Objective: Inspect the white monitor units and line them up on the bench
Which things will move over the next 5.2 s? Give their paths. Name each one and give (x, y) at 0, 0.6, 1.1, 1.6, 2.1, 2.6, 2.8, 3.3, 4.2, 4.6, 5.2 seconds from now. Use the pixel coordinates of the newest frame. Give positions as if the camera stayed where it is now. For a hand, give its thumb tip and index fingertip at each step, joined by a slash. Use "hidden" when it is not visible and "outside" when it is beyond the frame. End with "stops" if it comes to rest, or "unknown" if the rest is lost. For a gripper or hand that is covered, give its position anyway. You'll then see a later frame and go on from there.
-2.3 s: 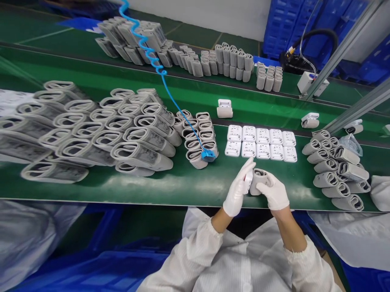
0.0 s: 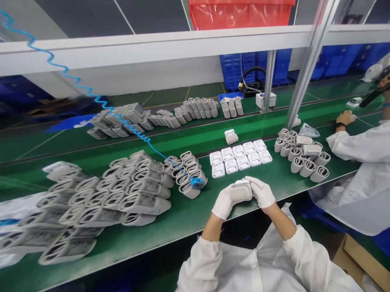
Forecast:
white monitor unit: (241, 183) (245, 186) (243, 187) (253, 193) (251, 158) (249, 135) (248, 127) (251, 129) stops
grey rolled wrist cuff: (241, 193) (245, 195) (247, 196) (261, 195) (264, 197) (254, 147) (251, 133) (253, 134) stops
grey rolled wrist cuff: (199, 180) (199, 180) (199, 180) (199, 180) (199, 180) (199, 180) (199, 180) (199, 180) (203, 190) stops
grey rolled wrist cuff: (190, 189) (190, 189) (190, 189) (190, 189) (190, 189) (190, 189) (190, 189) (188, 188) (189, 205) (189, 209) (192, 204)
left hand: (245, 191)/(244, 184) (243, 195)/(244, 191) (231, 186)/(229, 177) (243, 201)/(231, 176) (243, 203)/(231, 181) (191, 202)/(186, 192) (190, 199)/(176, 187) (192, 194)/(180, 184) (188, 211)/(184, 203) (187, 213)/(183, 207) (197, 209)/(194, 196)
right hand: (249, 183)/(244, 178) (242, 195)/(242, 184) (242, 184)/(239, 178) (238, 181)/(235, 178) (230, 191)/(227, 188) unknown

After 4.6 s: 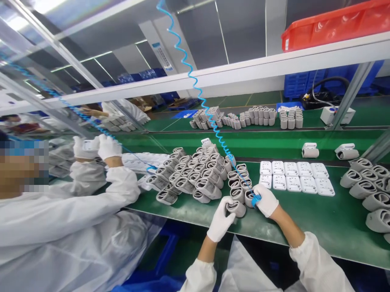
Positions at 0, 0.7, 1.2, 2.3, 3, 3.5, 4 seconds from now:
grey rolled wrist cuff: (250, 199) (249, 198) (250, 199) (249, 205) (251, 203) (274, 205) (276, 205)
grey rolled wrist cuff: (236, 208) (239, 205) (237, 204) (238, 204) (231, 200) (232, 198) (231, 197)
left hand: (234, 211)/(232, 204) (241, 211)/(241, 198) (240, 209)/(239, 198) (243, 209)/(239, 199) (233, 202)/(229, 193) (232, 203)/(231, 192) (273, 214)/(274, 203)
right hand: (253, 197)/(256, 198) (250, 204)/(243, 191) (251, 204)/(246, 200) (245, 214)/(238, 194) (247, 208)/(247, 197) (273, 208)/(274, 191) (269, 210)/(269, 200)

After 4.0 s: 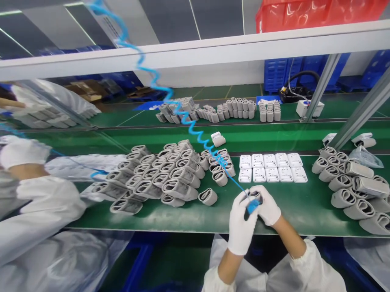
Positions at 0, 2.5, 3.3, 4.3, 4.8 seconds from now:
white monitor unit: (245, 175) (245, 175) (245, 175) (245, 185) (250, 190)
grey rolled wrist cuff: (255, 199) (247, 191) (247, 191) (268, 197) (267, 197)
left hand: (252, 208)/(253, 197) (269, 250)/(271, 268) (238, 195)/(241, 184) (245, 194)/(240, 185) (246, 200)/(248, 182)

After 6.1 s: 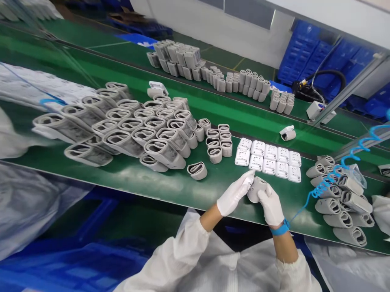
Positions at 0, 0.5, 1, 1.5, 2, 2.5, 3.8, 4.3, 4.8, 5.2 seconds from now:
white monitor unit: (249, 180) (250, 186) (252, 190) (253, 192) (253, 188) (259, 190) (246, 182) (238, 189) (256, 147) (269, 126)
grey rolled wrist cuff: (257, 190) (260, 190) (259, 194) (257, 198) (255, 199) (256, 201) (246, 192) (243, 191) (257, 157) (267, 132)
left hand: (249, 184)/(256, 170) (250, 190)/(253, 170) (252, 187)/(258, 180) (256, 194)/(257, 189) (253, 195)/(254, 189) (251, 194)/(250, 193) (244, 185)/(245, 172) (249, 209)/(249, 177) (236, 193)/(234, 173) (191, 179)/(196, 171)
right hand: (257, 190)/(256, 178) (253, 192)/(255, 184) (252, 196)/(258, 182) (252, 200)/(254, 186) (270, 193)/(260, 180) (257, 196)/(254, 182) (252, 195)/(250, 180) (249, 191)/(242, 186) (263, 146)/(261, 145) (273, 122)/(274, 123)

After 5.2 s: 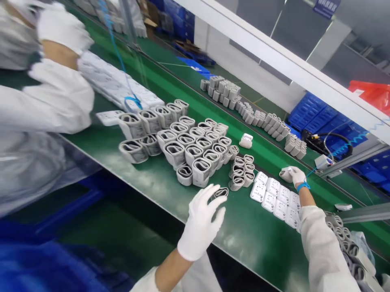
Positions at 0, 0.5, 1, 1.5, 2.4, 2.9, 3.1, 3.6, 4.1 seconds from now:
white monitor unit: (289, 170) (344, 208) stops
grey rolled wrist cuff: (286, 175) (342, 212) stops
grey rolled wrist cuff: (221, 195) (236, 216) (275, 237) (275, 238) (275, 242) (270, 241) (269, 241) (266, 238) (267, 239)
white monitor unit: (258, 192) (258, 192) (258, 192) (247, 204) (253, 215) (254, 223) (253, 224) (259, 228) (263, 233)
white monitor unit: (261, 179) (261, 179) (261, 179) (256, 194) stops
left hand: (218, 206)/(226, 199) (236, 220)/(237, 219) (255, 211)/(260, 202) (245, 218)/(246, 212) (260, 226)/(256, 201) (257, 217)/(255, 210) (257, 216)/(257, 209) (260, 227)/(266, 212) (267, 235)/(269, 215)
right hand: (290, 167)/(290, 167) (235, 232)/(244, 201) (283, 228)/(269, 223) (284, 232)/(270, 225) (286, 248)/(278, 232) (277, 252)/(275, 221) (275, 252)/(272, 224) (271, 245)/(268, 224) (267, 243)/(268, 224)

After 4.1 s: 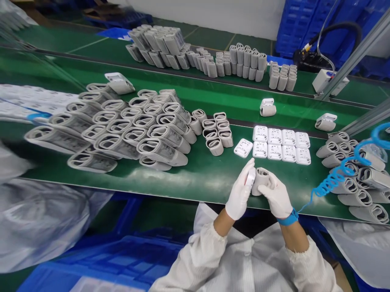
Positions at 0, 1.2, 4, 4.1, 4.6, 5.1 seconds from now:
grey rolled wrist cuff: (261, 181) (256, 191) (254, 181) (254, 188) (261, 119) (261, 109)
white monitor unit: (250, 178) (255, 183) (245, 179) (245, 188) (259, 109) (263, 102)
left hand: (250, 179)/(253, 161) (259, 188)/(258, 189) (259, 197)/(252, 163) (260, 200)/(256, 170) (235, 174)/(235, 158) (234, 175)/(236, 157)
right hand: (257, 185)/(259, 169) (258, 196)/(249, 184) (257, 179)/(251, 171) (254, 182)/(250, 182) (265, 107)/(265, 106) (259, 102)/(260, 97)

